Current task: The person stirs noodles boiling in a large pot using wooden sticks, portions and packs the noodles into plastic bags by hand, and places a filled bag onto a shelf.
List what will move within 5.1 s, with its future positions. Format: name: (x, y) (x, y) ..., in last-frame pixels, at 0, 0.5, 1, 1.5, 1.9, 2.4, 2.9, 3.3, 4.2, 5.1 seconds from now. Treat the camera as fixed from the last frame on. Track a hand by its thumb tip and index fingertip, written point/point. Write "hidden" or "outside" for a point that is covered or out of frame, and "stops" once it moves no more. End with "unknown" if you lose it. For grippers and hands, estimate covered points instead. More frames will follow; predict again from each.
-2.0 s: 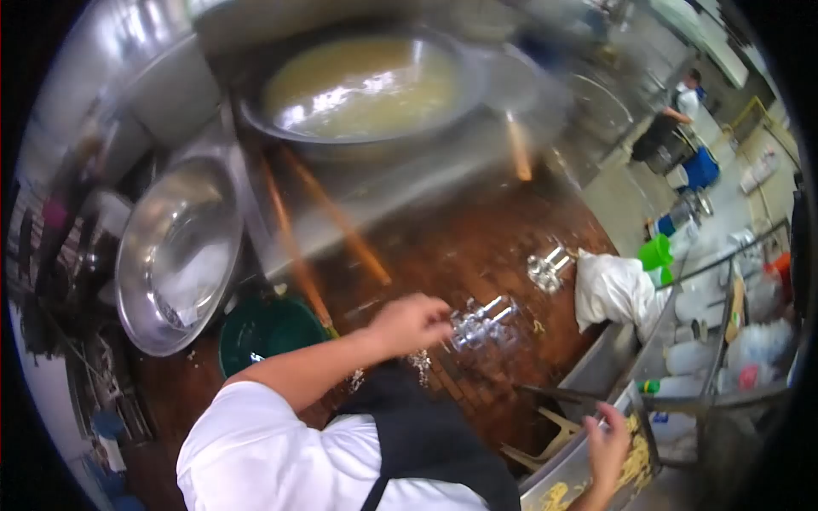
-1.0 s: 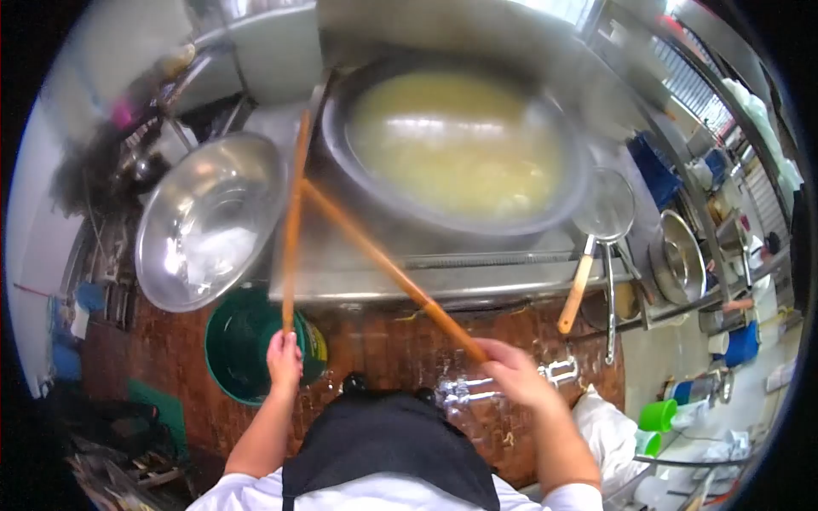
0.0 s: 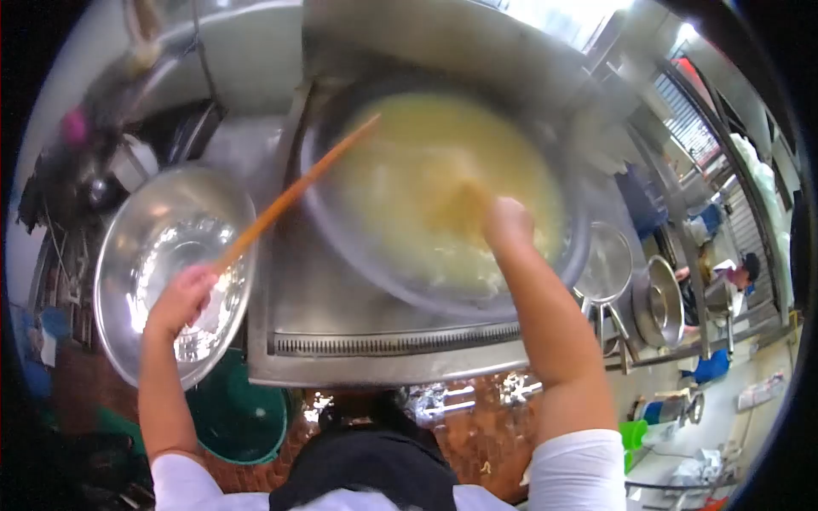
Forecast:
long wooden stick: (279, 207) (373, 147) (459, 186) (402, 244) (310, 268) (325, 143) (421, 180) (491, 212) (297, 187) (368, 217)
long wooden stick: (479, 194) (586, 246) (577, 209) (593, 256) (539, 234) (527, 198) (630, 210) (569, 213) (513, 207) (604, 211)
left hand: (213, 276)/(217, 271) (359, 151)/(348, 153) (431, 201)/(430, 195) (378, 263)/(377, 255) (246, 285)/(244, 278) (306, 153)/(293, 157) (449, 178)/(442, 176) (463, 230)/(462, 224) (215, 224)/(212, 231) (431, 177)/(427, 173)
right hand: (493, 206)/(491, 210) (624, 299)/(619, 293) (584, 228)/(584, 229) (639, 342)/(639, 309) (556, 256)/(551, 252) (522, 211)/(519, 206) (659, 245)/(656, 237) (574, 230)/(567, 228) (511, 222)/(509, 218) (627, 238)/(626, 232)

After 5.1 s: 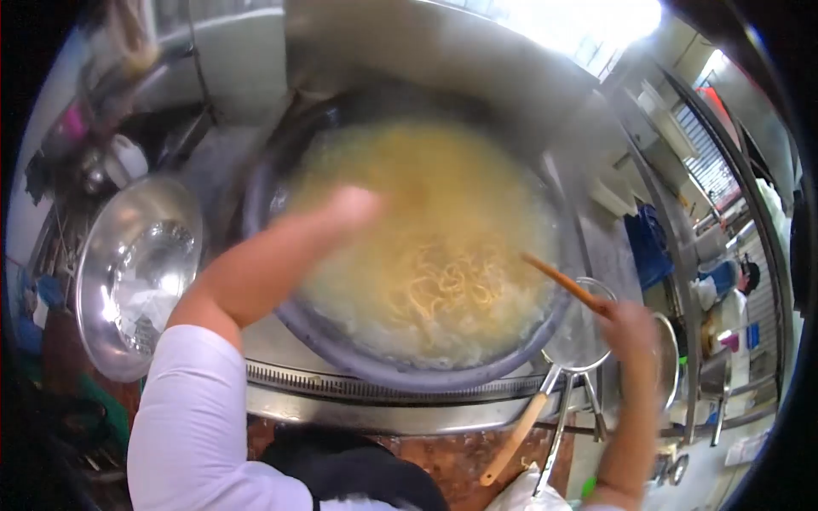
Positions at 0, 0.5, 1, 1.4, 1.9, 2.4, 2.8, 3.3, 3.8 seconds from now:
long wooden stick: (294, 262) (334, 277) (234, 329) (243, 174) (308, 215) (373, 253) (297, 312) (226, 324) (250, 281)
long wooden stick: (569, 284) (549, 281) (433, 247) (484, 264) (563, 345) (503, 308) (532, 388) (481, 260) (587, 324)
left hand: (368, 214)/(369, 209) (289, 303)/(292, 293) (157, 348)/(164, 340) (213, 189)/(207, 189) (386, 202)/(382, 195) (326, 279)/(331, 270) (216, 343)/(218, 332) (136, 374)/(141, 368) (196, 388)/(198, 373)
right hand: (605, 313)/(606, 305) (598, 385)/(600, 348) (420, 273)/(425, 260) (517, 310)/(516, 297) (614, 385)/(611, 374) (505, 373)/(512, 348) outside (464, 273)/(470, 264) (661, 491)/(667, 468)

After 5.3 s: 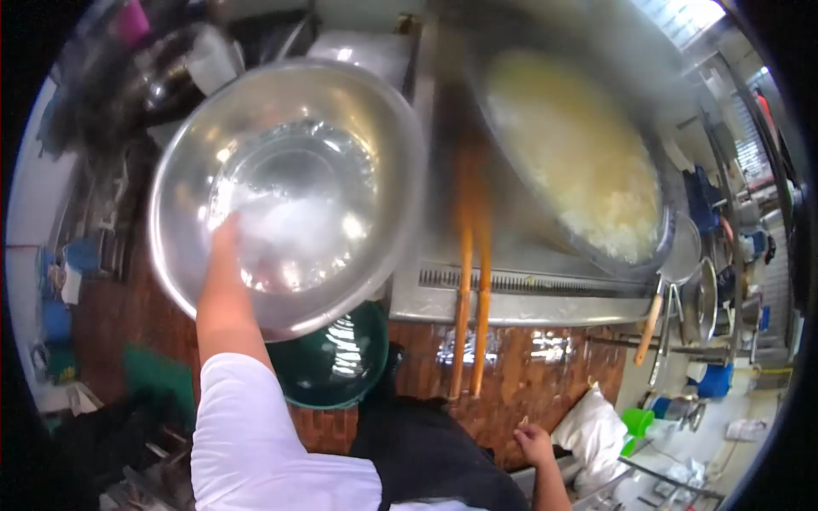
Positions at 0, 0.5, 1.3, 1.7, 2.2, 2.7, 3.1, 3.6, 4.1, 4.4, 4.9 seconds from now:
clear plastic bag: (288, 227) (332, 253) (426, 286) (434, 343) (544, 489) outside outside outside outside outside outside
left hand: (234, 210)/(236, 219) (314, 245)/(308, 229) (311, 253)/(307, 239) (417, 268)/(418, 260) (558, 458)/(570, 452) outside outside outside outside outside outside
right hand: (515, 430)/(517, 428) (520, 386)/(521, 375) (548, 317)/(526, 314) (519, 398)/(550, 357) outside outside outside outside unknown

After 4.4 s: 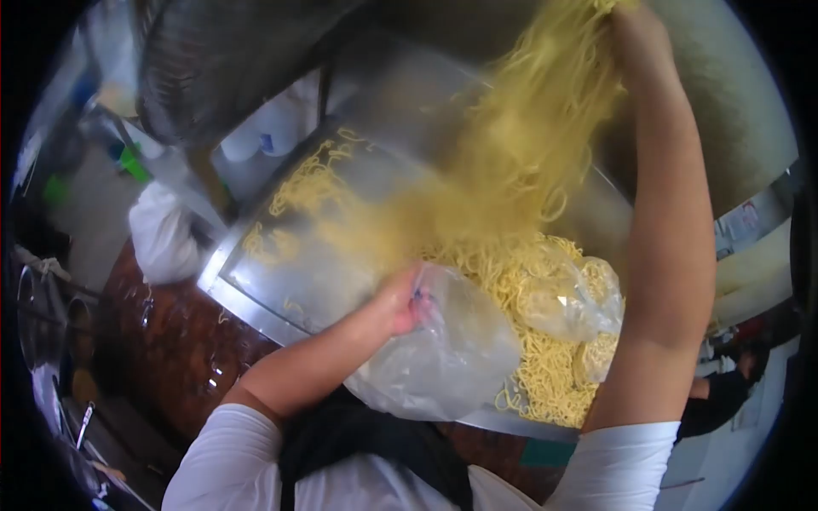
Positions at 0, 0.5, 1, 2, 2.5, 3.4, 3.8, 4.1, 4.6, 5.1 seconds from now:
clear plastic bag: (437, 347) (416, 367) (391, 377) (359, 349) (363, 352) (369, 359) (366, 361) (369, 359) stops
bunch of yellow noodles: (537, 121) (415, 285) (383, 318) (368, 357) stops
few thick noodle strands: hidden hidden hidden hidden hidden hidden hidden (485, 259) (511, 208) (322, 256)
left hand: (419, 258)/(436, 265) (373, 274)/(381, 284) (341, 306)/(345, 308) (328, 274)/(323, 277) (320, 297)/(314, 304) (328, 316)/(325, 323) (326, 318)/(324, 325) (328, 314)/(326, 320) (324, 315)/(326, 319) (329, 328)/(332, 332)
right hand: outside (421, 285)/(427, 288) (412, 327)/(398, 290) (487, 313)/(492, 313) (490, 311)/(489, 312) (461, 273)/(459, 267) (464, 271)/(467, 259) (481, 257)/(485, 258) (505, 177)/(495, 182) (333, 244)/(325, 235)

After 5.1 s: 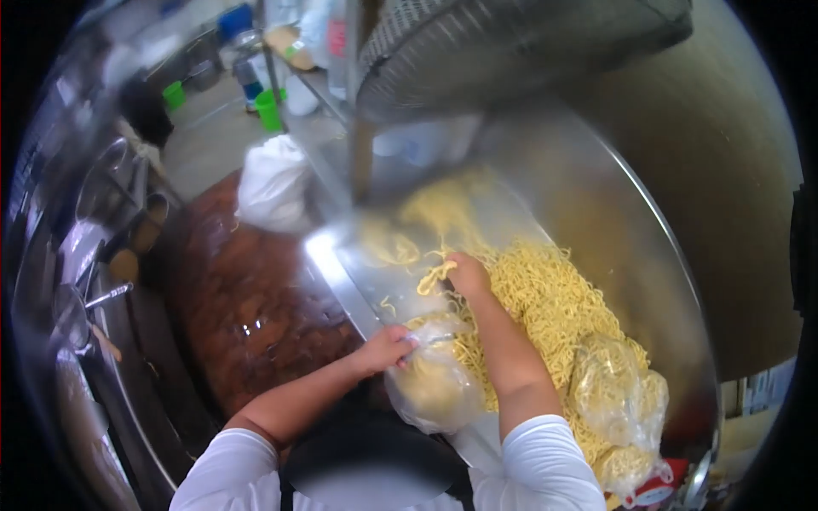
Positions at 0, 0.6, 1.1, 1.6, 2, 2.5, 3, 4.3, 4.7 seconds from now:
few thick noodle strands: (436, 275) (474, 264) (529, 277) (502, 302) (535, 341) (515, 335) (534, 442) outside hidden
left hand: (417, 341)/(416, 345) (415, 267)/(410, 264) (418, 253)/(412, 249) (488, 284)/(495, 276) (478, 297)/(480, 293) (539, 314)/(539, 308) (425, 398)/(447, 396) (404, 476)/(410, 462) (423, 436)/(434, 421)
right hand: (451, 268)/(447, 257) (478, 265)/(482, 255) (536, 262)/(529, 260) (522, 280)/(511, 280) (553, 321)/(545, 328) (529, 328)/(533, 309) (550, 447)/(562, 432) outside (454, 499)/(462, 494)

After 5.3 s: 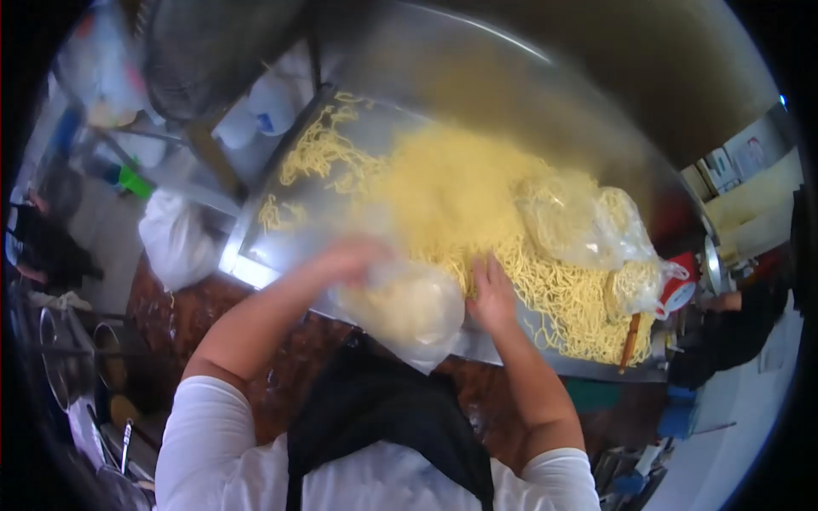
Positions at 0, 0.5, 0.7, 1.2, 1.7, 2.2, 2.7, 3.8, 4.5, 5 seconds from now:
clear plastic bag: (403, 307) (409, 294) (433, 270) (418, 278) (391, 291) (417, 287) (408, 292) (402, 297) (393, 306) (397, 309)
bunch of yellow noodles: (403, 310) (394, 300) (415, 285) hidden hidden hidden hidden hidden hidden hidden
left hand: (390, 246)/(381, 252) (375, 205)/(380, 206) (408, 176)/(410, 181) (352, 212)/(356, 209) (324, 289)/(317, 279) (357, 246)/(363, 254) (368, 275)/(357, 224) (331, 233)/(346, 234) (342, 274)/(349, 276) (348, 270)/(351, 279)
right hand: (470, 298)/(478, 256) (453, 229)/(451, 219) (461, 216)/(452, 209) (485, 256)/(483, 237) (464, 174)/(473, 140) (475, 235)/(472, 220) (431, 257)/(410, 228) (446, 251)/(438, 237) (426, 211)/(419, 207) (586, 158)/(575, 154)

